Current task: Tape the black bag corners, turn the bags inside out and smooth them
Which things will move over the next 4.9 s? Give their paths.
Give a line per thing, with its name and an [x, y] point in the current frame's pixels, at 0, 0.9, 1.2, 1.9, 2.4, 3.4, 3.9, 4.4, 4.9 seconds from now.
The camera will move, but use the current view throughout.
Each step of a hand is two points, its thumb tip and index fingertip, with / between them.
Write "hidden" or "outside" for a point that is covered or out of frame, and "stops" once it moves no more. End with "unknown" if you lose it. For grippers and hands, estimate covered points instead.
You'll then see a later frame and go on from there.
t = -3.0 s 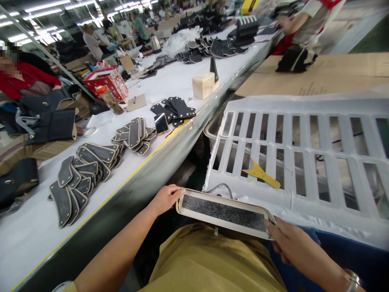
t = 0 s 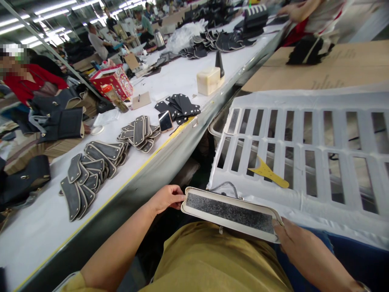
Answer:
black bag with cream trim: [230, 214] [218, 211] [218, 212] [215, 212] stops
left hand: [186, 196]/[181, 197] [256, 243]/[267, 232] [250, 234]/[261, 229] [249, 245]/[261, 229] [249, 233]/[259, 228] [251, 242]/[260, 228] [252, 243]/[260, 228] [252, 247]/[260, 228] [255, 252]/[262, 228]
right hand: [284, 234]/[268, 223] [273, 223]/[271, 231] [284, 218]/[289, 236] [277, 232]/[275, 242] [278, 224]/[274, 244] [275, 222]/[279, 245] [272, 235]/[273, 246] unknown

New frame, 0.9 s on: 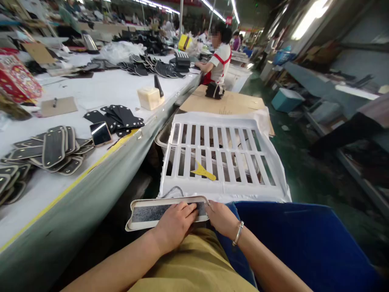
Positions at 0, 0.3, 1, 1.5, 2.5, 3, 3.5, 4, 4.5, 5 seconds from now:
left hand: [195, 225]/[201, 213] [191, 221]/[198, 213] [191, 230]/[197, 213] [190, 220]/[197, 213] [192, 227]/[197, 213] [192, 228]/[197, 213] [193, 231]/[197, 213] [195, 233]/[198, 212] [121, 206]/[118, 208] [134, 207]/[127, 210]
right hand: [204, 205]/[204, 213] [209, 199]/[213, 211] [207, 211]/[207, 219] [207, 205]/[206, 221] [205, 204]/[208, 220] [205, 215]/[206, 223] unknown

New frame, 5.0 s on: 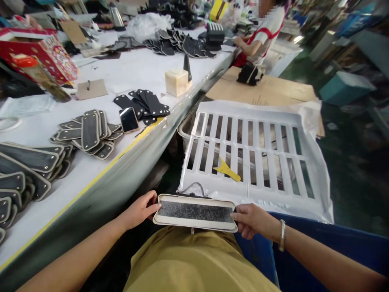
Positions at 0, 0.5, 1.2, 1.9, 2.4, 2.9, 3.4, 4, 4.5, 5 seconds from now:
black bag with cream trim: [196, 213] [199, 221] [200, 223] [206, 227] [196, 219] [198, 221] [197, 220] [192, 221] [191, 219] [196, 218]
left hand: [160, 205]/[153, 206] [207, 210]/[214, 199] [219, 210]/[223, 212] [213, 216]/[219, 209] [197, 207]/[205, 207] [194, 209]/[204, 207] [175, 203]/[183, 202] [169, 205]/[179, 203] [157, 204]/[167, 204] [165, 208]/[171, 203]
right hand: [226, 216]/[235, 222] [235, 209]/[231, 202] [233, 211]/[234, 213] [229, 216]/[228, 215] [216, 206]/[209, 204] [209, 208]/[201, 206] [201, 206]/[193, 203] [181, 204]/[175, 204] [161, 203]/[162, 207] [200, 204]/[192, 201]

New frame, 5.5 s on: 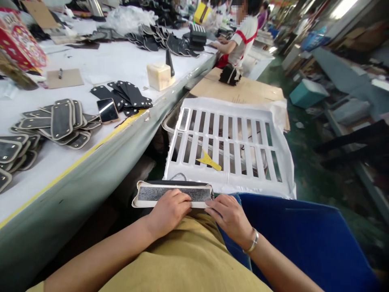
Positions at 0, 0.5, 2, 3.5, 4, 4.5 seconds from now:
left hand: [191, 209]/[193, 208] [191, 210]/[196, 206] [193, 205]/[193, 207] [159, 203]/[158, 210] [151, 204]/[147, 205] [142, 204]/[141, 206]
right hand: [209, 208]/[206, 204] [208, 210]/[208, 214] [204, 219]/[197, 209] [184, 219]/[178, 205] [173, 216]/[168, 203] [162, 214]/[157, 201]

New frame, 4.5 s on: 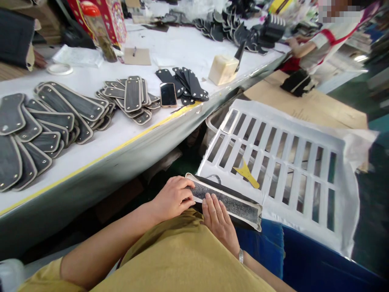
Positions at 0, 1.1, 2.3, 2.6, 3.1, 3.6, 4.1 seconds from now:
black bag with cream trim: [222, 202] [219, 198] [216, 195] [214, 198] [222, 205] [227, 207] [218, 203]
left hand: [193, 201]/[191, 202] [182, 188]/[182, 192] [193, 205]/[203, 169] [198, 208]/[210, 183] [198, 207]/[209, 186] [231, 229]/[243, 197] [244, 236]/[251, 199]
right hand: [204, 217]/[203, 202] [186, 197]/[185, 182] [212, 212]/[219, 184] [209, 213]/[214, 187] [243, 230]/[244, 199] [256, 234]/[251, 200] [255, 223]/[245, 199]

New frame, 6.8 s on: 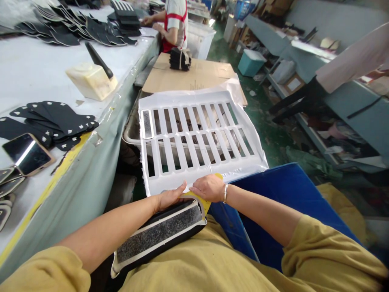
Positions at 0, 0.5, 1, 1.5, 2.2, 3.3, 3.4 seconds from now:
black bag with cream trim: [159, 235] [161, 234] [161, 230] [161, 238] [168, 229] [164, 236] [165, 236]
yellow plastic scraper: [205, 197] [206, 198] [205, 201] [208, 215] [232, 205] [222, 231] [219, 231]
left hand: [185, 182]/[196, 205] [189, 189]/[188, 206] [191, 195]/[196, 203] [195, 204]/[200, 200] [196, 198]/[196, 204] [199, 226]/[198, 198] [198, 226]/[199, 198]
right hand: [190, 188]/[198, 192] [190, 190]/[197, 192] [190, 192]/[197, 196] [195, 200]/[201, 206] [222, 191]/[232, 207] [220, 236]/[222, 227] [217, 235]/[221, 226]

